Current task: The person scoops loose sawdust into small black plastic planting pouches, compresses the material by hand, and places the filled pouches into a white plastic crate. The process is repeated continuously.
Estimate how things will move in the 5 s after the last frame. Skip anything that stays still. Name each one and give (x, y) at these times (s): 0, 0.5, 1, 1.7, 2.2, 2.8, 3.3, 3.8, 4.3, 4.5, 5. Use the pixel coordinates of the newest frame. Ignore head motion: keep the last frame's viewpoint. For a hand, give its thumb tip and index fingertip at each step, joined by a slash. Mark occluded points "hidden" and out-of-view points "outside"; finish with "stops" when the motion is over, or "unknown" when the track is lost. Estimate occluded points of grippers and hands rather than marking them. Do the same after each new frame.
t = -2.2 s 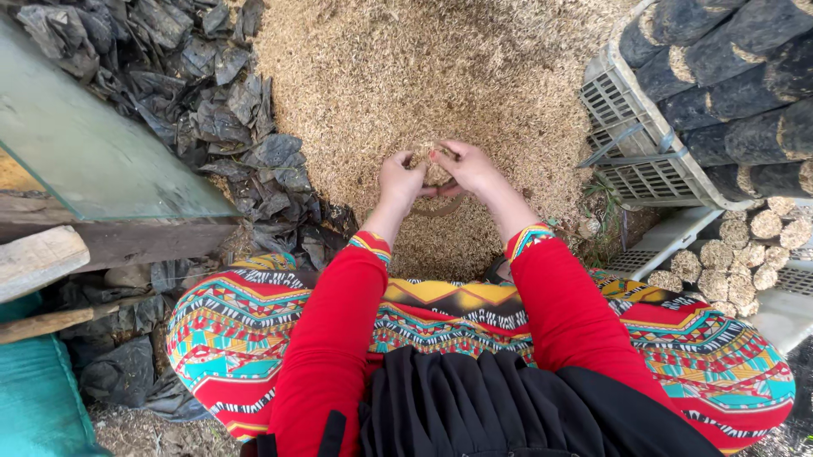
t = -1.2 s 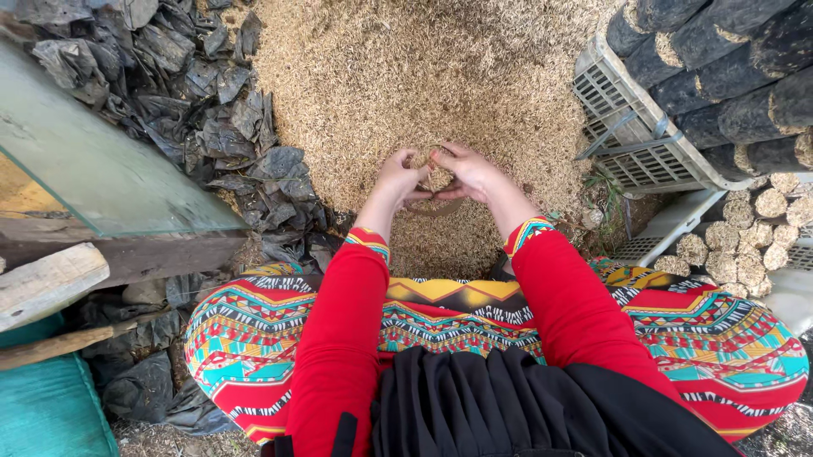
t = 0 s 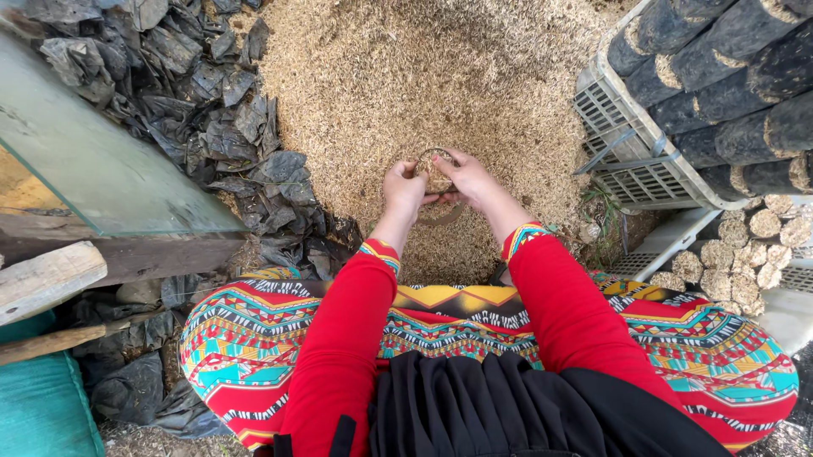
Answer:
left hand: (428, 173)/(423, 167) (425, 169)/(415, 171) (427, 165)/(413, 168) (430, 169)/(420, 178) (428, 171)/(424, 171) (428, 165)/(408, 155) (425, 170)/(419, 170) (426, 177)/(408, 173) (429, 168)/(425, 165) (426, 169)/(418, 171) (426, 164)/(419, 159)
right hand: (435, 159)/(445, 150) (467, 175)/(468, 172) (488, 183)/(484, 183) (433, 167)/(436, 146) (431, 159)/(437, 149) (431, 170)/(428, 155) (435, 165)/(441, 151) (436, 178)/(432, 155) (437, 162)/(437, 157) (439, 168)/(440, 151) (440, 165)/(444, 154)

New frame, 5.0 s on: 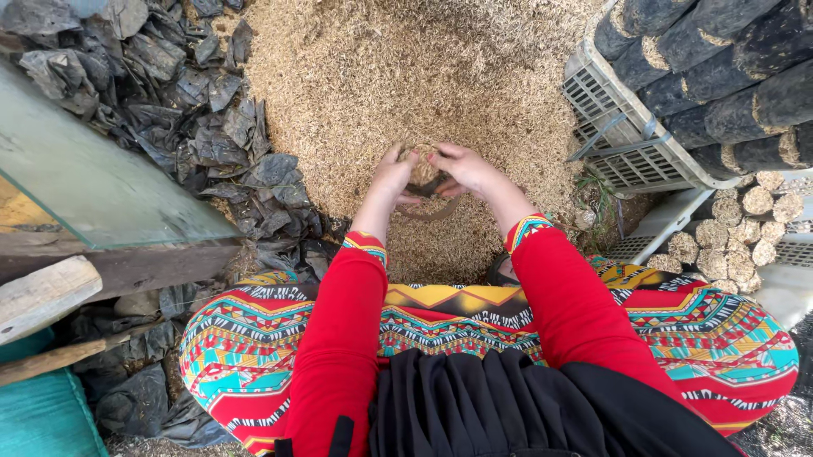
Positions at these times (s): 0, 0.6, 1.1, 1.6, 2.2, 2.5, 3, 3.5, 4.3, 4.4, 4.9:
black plastic pouch filled with sawdust: (426, 173) (414, 155) (422, 162) (427, 179) (427, 164) (428, 155) (446, 148) outside outside outside outside
left hand: (415, 156)/(408, 152) (397, 153)/(394, 157) (406, 160)/(395, 167) (415, 154)/(402, 156) (419, 156)/(410, 154) (416, 152)/(413, 138) (436, 155)/(442, 133) outside outside outside outside
right hand: (430, 156)/(433, 145) (430, 151)/(428, 144) (451, 167)/(446, 162) (437, 158)/(438, 155) (425, 162)/(439, 140) (429, 155)/(436, 131) (451, 146)/(449, 137) outside outside outside outside

